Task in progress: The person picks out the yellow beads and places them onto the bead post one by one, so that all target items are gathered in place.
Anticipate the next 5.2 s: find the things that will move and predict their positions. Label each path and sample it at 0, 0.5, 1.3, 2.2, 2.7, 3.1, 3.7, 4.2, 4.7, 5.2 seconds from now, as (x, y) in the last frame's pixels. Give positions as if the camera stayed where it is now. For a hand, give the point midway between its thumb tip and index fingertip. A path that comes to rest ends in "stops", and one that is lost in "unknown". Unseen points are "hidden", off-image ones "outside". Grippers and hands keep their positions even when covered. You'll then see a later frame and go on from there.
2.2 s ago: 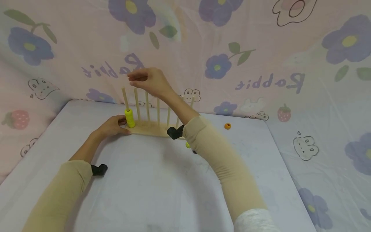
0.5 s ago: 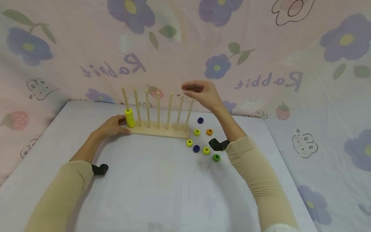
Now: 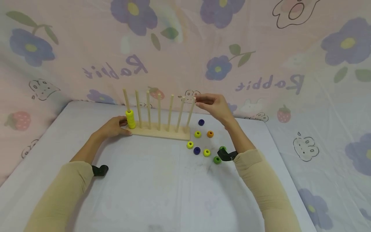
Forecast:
yellow bead: (198, 135) (198, 135) (198, 135) (196, 135) (196, 135) (196, 135) (194, 134) (196, 130) (198, 122) (198, 114)
right hand: (197, 101) (201, 112) (203, 127) (200, 133) (198, 135) (197, 135) (196, 135) (198, 130) (199, 122) (200, 113)

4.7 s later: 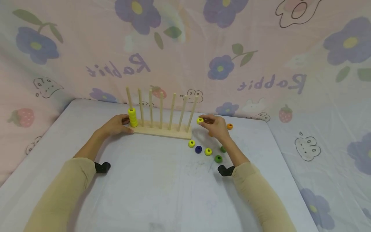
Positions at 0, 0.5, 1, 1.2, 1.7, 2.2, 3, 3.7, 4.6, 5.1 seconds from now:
yellow bead: (200, 121) (200, 113) (201, 106) (201, 103) (200, 94) (193, 87) (175, 84) (161, 82) (141, 82) (132, 82)
right hand: (201, 121) (202, 112) (203, 105) (203, 103) (202, 94) (193, 87) (175, 83) (161, 81) (141, 81) (133, 82)

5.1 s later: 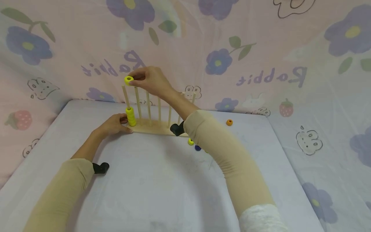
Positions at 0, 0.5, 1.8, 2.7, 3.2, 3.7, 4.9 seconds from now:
yellow bead: (129, 80) (123, 82) (128, 106) stops
right hand: (128, 80) (122, 81) (125, 81) (141, 80) (150, 86) (166, 93) (202, 119)

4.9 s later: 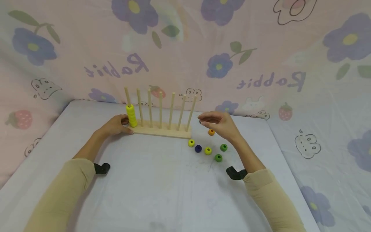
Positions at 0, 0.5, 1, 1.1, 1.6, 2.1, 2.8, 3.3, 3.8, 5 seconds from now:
yellow bead: (208, 151) (208, 151) (208, 151) (208, 151) (207, 151) (207, 151) (207, 150) (206, 149) (206, 142) (210, 128)
right hand: (202, 121) (212, 132) (213, 142) (213, 143) (210, 149) (208, 151) (208, 150) (207, 149) (207, 143) (211, 128)

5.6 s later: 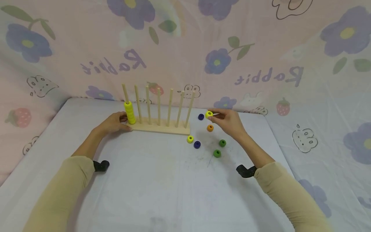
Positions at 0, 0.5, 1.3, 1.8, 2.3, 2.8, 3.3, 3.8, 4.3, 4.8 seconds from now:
yellow bead: (209, 115) (207, 104) (202, 90) (193, 86) (181, 84) (171, 84) (161, 82) (150, 81) (139, 80) (130, 78)
right hand: (210, 115) (208, 104) (203, 90) (194, 85) (182, 84) (171, 84) (161, 82) (149, 80) (139, 79) (129, 77)

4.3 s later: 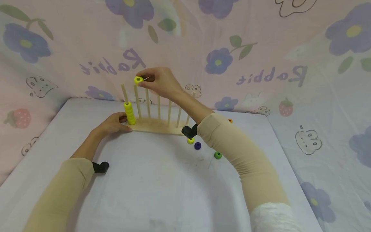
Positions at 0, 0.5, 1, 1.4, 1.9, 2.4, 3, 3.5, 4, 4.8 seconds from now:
yellow bead: (138, 81) (129, 79) (121, 80) (122, 85) (122, 87) (126, 101) stops
right hand: (138, 79) (128, 77) (121, 80) (121, 84) (122, 84) (123, 83) (132, 77) (145, 80) (162, 87) (184, 107)

